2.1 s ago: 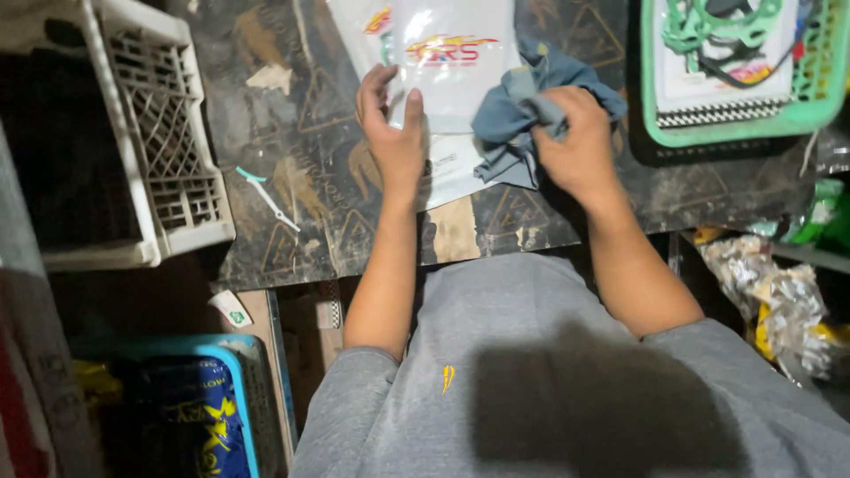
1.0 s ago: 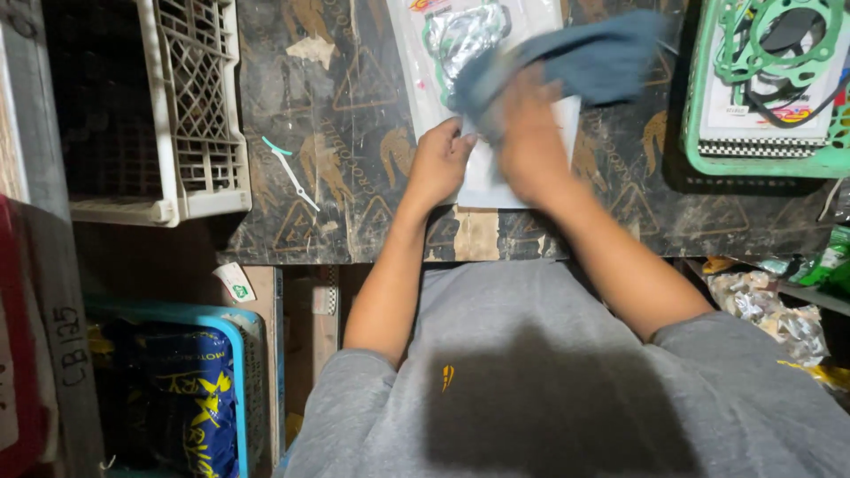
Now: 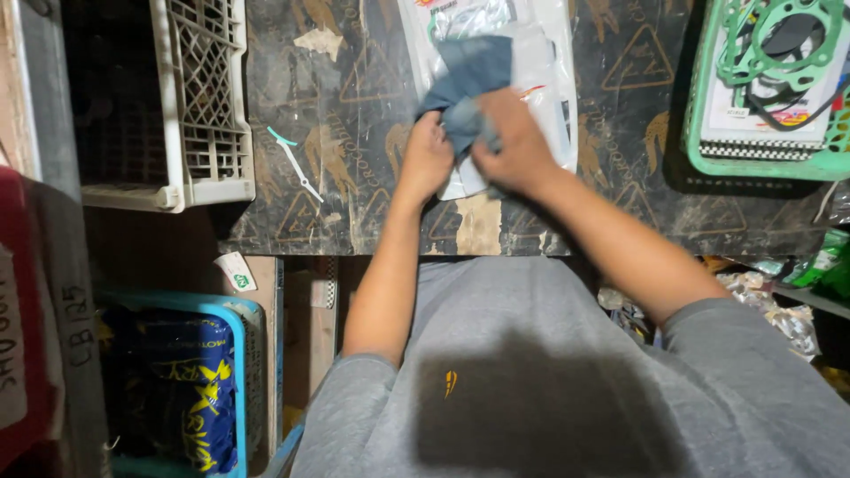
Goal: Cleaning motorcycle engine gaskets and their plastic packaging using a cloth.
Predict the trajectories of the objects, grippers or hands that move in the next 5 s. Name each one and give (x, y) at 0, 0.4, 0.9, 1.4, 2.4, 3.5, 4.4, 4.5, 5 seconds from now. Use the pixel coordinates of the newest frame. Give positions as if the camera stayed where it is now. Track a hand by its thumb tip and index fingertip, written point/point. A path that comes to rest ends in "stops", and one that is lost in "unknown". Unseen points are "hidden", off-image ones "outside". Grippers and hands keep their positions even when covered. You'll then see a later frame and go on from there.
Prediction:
blue-gray cloth: (465, 90) (464, 124) (489, 53) (435, 123) (506, 154) (557, 85) (516, 73) (519, 68) (402, 65)
small GRS packet with black gasket: (505, 100) (494, 96) (471, 111) (476, 105) (463, 101) (470, 106) (440, 79) (430, 85) (446, 82)
left hand: (450, 146)/(463, 112) (446, 135)/(445, 101) (444, 128)/(433, 101) (424, 123)/(435, 112) (423, 116)/(432, 95) (494, 90)/(510, 116) (378, 93)/(402, 60) (383, 83)/(397, 78) (404, 97)/(417, 69)
right hand: (481, 139)/(472, 103) (468, 150)/(470, 122) (495, 75)/(488, 25) (440, 166)/(421, 119) (505, 164)/(513, 117) (571, 57)/(561, 20) (509, 33)/(517, 43) (517, 15)/(527, 8) (398, 121)/(396, 89)

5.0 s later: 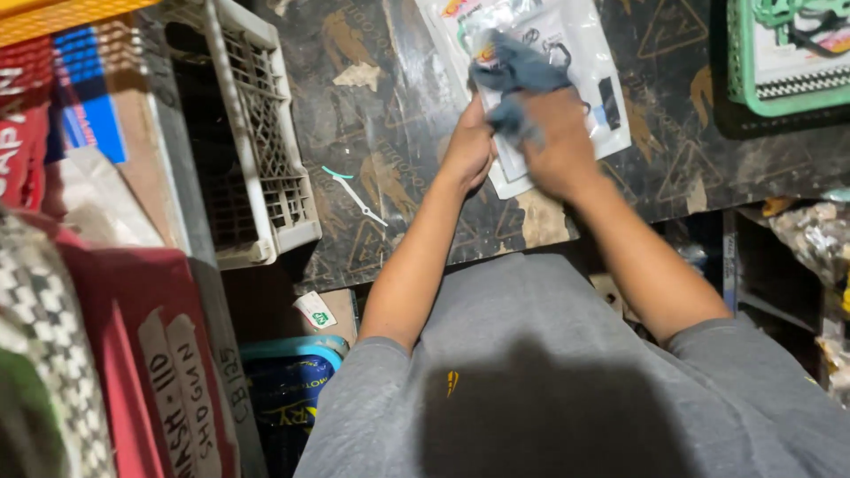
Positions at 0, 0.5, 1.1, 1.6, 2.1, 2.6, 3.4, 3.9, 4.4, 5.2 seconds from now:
blue-gray cloth: (515, 80) (574, 60) (560, 39) (582, 58) (634, 37) (598, 40) (514, 23) (561, 15) (551, 33) (603, 56)
small GRS packet with black gasket: (538, 86) (538, 91) (543, 92) (536, 86) (539, 83) (540, 86) (523, 103) (522, 108) (531, 105) (527, 78)
left hand: (498, 109)/(504, 80) (503, 105)/(513, 81) (518, 109)/(520, 85) (509, 114)/(513, 90) (525, 93)/(522, 72) (524, 95)/(527, 73) (505, 126)/(504, 111) (497, 132)/(504, 113) (498, 127)/(503, 101) (506, 103)/(512, 74)
right hand: (515, 134)/(511, 104) (527, 128)/(539, 65) (526, 109)/(532, 49) (587, 103)/(564, 84) (601, 112)/(597, 57) (577, 101)/(563, 55) (501, 110)/(474, 73) (505, 69)/(508, 24) (519, 109)/(505, 62) (551, 111)/(546, 67)

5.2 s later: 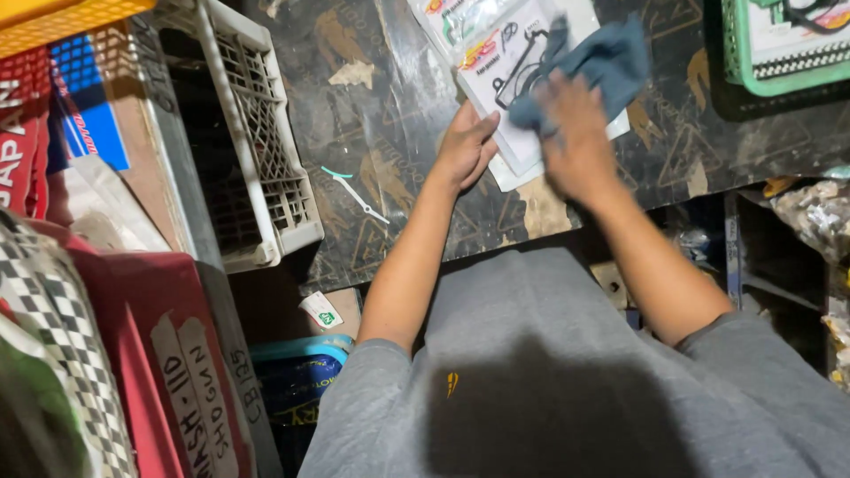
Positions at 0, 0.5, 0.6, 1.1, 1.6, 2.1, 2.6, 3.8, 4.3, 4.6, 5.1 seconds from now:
blue-gray cloth: (591, 73) (650, 39) (655, 41) (677, 47) (677, 47) (726, 38) (627, 17) outside (570, 14) (573, 30) (593, 40)
small GRS packet with black gasket: (518, 90) (504, 52) (511, 29) outside outside stops
left hand: (498, 119)/(503, 90) (487, 91)/(486, 75) (490, 76)/(480, 53) (776, 22)/(763, 8) outside (612, 51)/(611, 22) (562, 100)/(559, 74) (546, 119)/(486, 16) (533, 113)/(511, 26) (519, 105)/(508, 30) (532, 77)/(505, 39)
right hand: (542, 127)/(536, 86) (593, 114)/(595, 61) (591, 126)/(591, 66) outside/(834, 51) outside (683, 112)/(687, 70) (588, 83)/(596, 22) (548, 44)/outside (551, 101)/(527, 69) (544, 96)/(545, 63) (611, 81)/(591, 42)

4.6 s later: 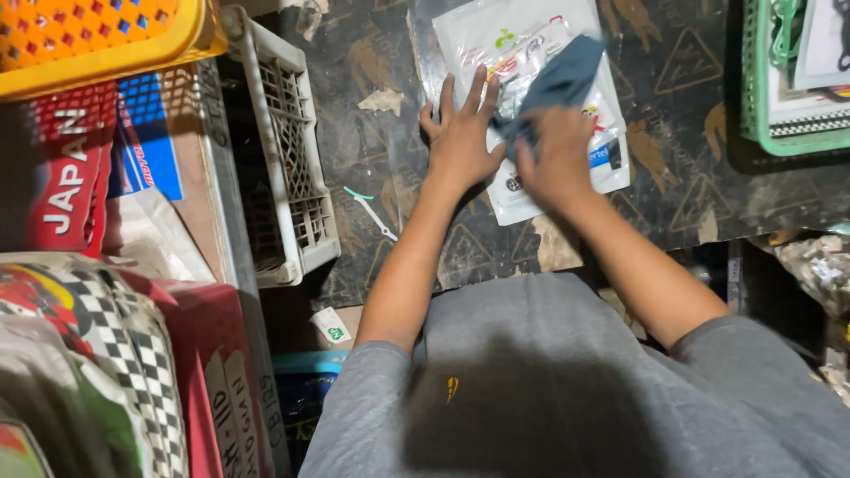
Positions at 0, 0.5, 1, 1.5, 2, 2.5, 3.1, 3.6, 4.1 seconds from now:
blue-gray cloth: (551, 90) (569, 102) (597, 90) (552, 84) (529, 63) (523, 44) (515, 38) (554, 56) (564, 109)
left hand: (500, 148)/(494, 79) (513, 125)/(490, 86) (523, 142)/(493, 91) (527, 140)/(504, 125) (512, 135)/(509, 120) (516, 129)/(481, 61) (509, 123)/(474, 62) (535, 139)/(471, 70) (520, 141)/(504, 78)
right hand: (521, 147)/(523, 118) (584, 141)/(567, 104) (582, 134)/(587, 88) (562, 129)/(549, 90) (546, 119)/(527, 82) (533, 117)/(503, 81) (511, 113)/(500, 75) (555, 68)/(554, 33) (555, 177)/(545, 141)

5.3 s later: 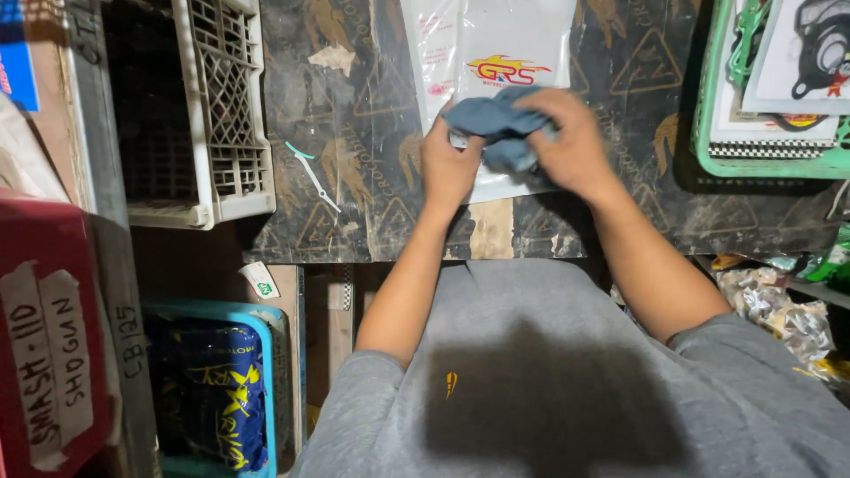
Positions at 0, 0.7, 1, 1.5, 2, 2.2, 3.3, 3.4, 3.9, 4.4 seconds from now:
blue-gray cloth: (502, 126) (417, 19) (387, 16) (368, 41) (405, 68) (462, 53) (469, 20) (402, 50) (488, 46) (522, 81)
large GRS packet with green gaskets: (511, 66) (443, 66) (443, 66) (443, 66) (443, 66) (443, 66) (443, 66) (443, 66) (443, 66) (432, 55)
left hand: (478, 137)/(456, 100) (434, 136)/(426, 117) (435, 132)/(413, 48) (449, 151)/(415, 54) (434, 134)/(421, 78) (440, 146)/(428, 53) (442, 143)/(411, 33) (427, 136)/(405, 30) (440, 141)/(409, 40) (426, 139)/(403, 46)
right hand: (535, 136)/(519, 108) (447, 70)/(435, 23) (439, 58)/(434, 11) (430, 91)/(428, 49) (434, 123)/(438, 82) (490, 97)/(502, 50) (498, 88)/(501, 44) (435, 129)/(423, 102) (530, 104)/(531, 66) (500, 105)/(512, 83)

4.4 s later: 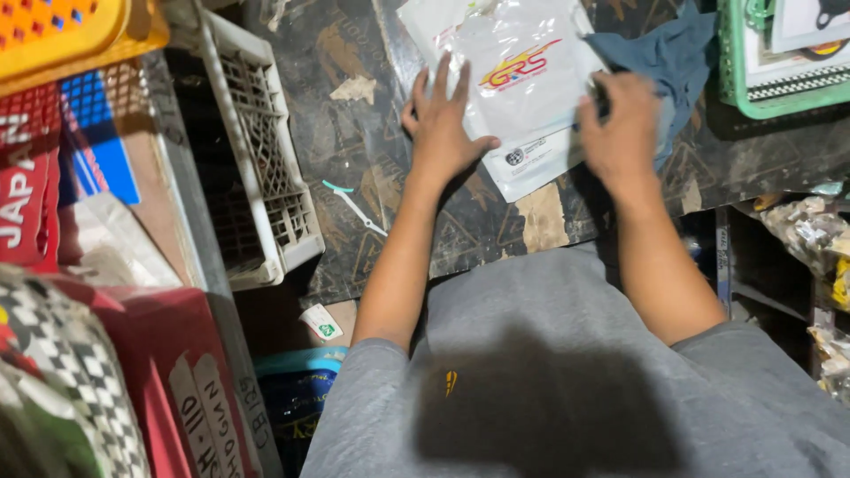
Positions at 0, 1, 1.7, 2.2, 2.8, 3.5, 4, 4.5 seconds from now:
blue-gray cloth: (664, 69) (664, 69) (664, 69) (707, 52) (533, 44) (374, 26) (467, 6) (384, 38)
large GRS packet with green gaskets: (521, 69) (513, 31) (767, 58) outside stops
left hand: (498, 149)/(466, 63) (498, 70)/(501, 86) (662, 123)/(683, 83) (623, 109)/(635, 93) (445, 129)/(419, 67) (430, 110)/(419, 101) (436, 106)/(421, 82) (439, 96)/(370, 28)
right hand: (584, 103)/(596, 79) (553, 120)/(557, 104) (726, 117)/(728, 97) (626, 131)/(640, 100) (567, 67)/(544, 28) (417, 82)/(391, 47) (487, 19)/(502, 11) (432, 77)/(393, 42)

